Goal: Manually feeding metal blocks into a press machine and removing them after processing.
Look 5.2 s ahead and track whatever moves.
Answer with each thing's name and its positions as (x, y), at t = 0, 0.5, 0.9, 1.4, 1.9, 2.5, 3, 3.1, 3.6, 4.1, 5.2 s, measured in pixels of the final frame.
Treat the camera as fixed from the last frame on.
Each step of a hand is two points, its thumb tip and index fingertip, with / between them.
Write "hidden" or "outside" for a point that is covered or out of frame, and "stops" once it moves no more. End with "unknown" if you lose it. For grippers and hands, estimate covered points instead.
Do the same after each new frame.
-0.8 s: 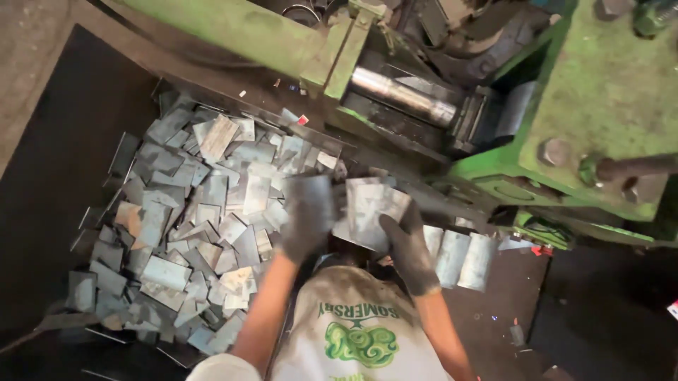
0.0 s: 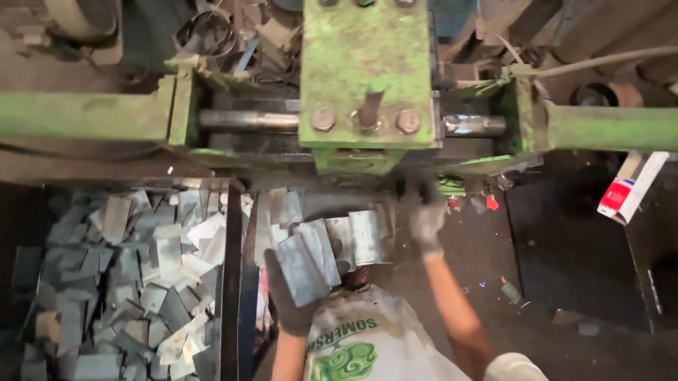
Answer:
stack of grey metal plates: (298, 271) (260, 291) (276, 281) (354, 219) (241, 280) (239, 267) (297, 243) (327, 238) (288, 246) (288, 265) (358, 247)
grey metal plate: (420, 182) (435, 120) (431, 116) (426, 112) stops
grey metal plate: hidden hidden hidden (425, 181) (448, 107) (442, 119) (461, 112) stops
left hand: (282, 258)/(306, 235) (227, 278)/(254, 261) (257, 261)/(277, 253) (343, 199)/(361, 201) (217, 258)/(242, 251) (217, 248)/(239, 243) (289, 231)/(293, 222) (325, 227)/(328, 219) (286, 221)/(283, 209) (292, 252)/(285, 233) (350, 227)/(355, 219)
right hand: (409, 184)/(410, 174) (439, 139)/(443, 121) (382, 235)/(386, 221) (425, 206)/(431, 195) (437, 129)/(442, 113) (455, 131)/(457, 125) (364, 243)/(368, 235) (371, 241)/(372, 229) (437, 130)/(447, 120) (434, 130)/(437, 117) (371, 250)/(372, 238)

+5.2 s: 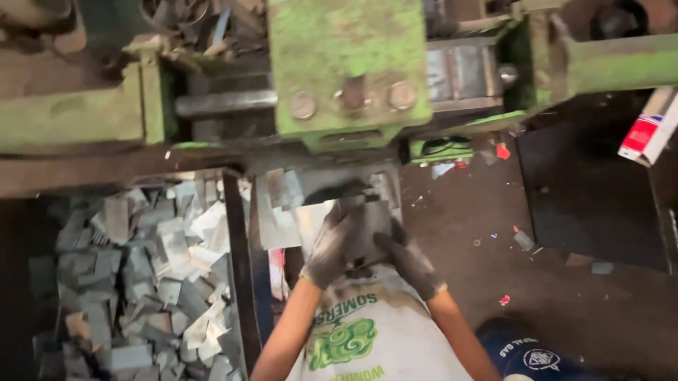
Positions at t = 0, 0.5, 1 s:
stack of grey metal plates: (366, 230) (315, 271) (278, 276)
left hand: (355, 213)/(360, 201) (301, 253)/(305, 230) (269, 263)/(269, 246)
right hand: (381, 232)/(381, 217) (423, 97)/(429, 73) (397, 175)/(403, 164)

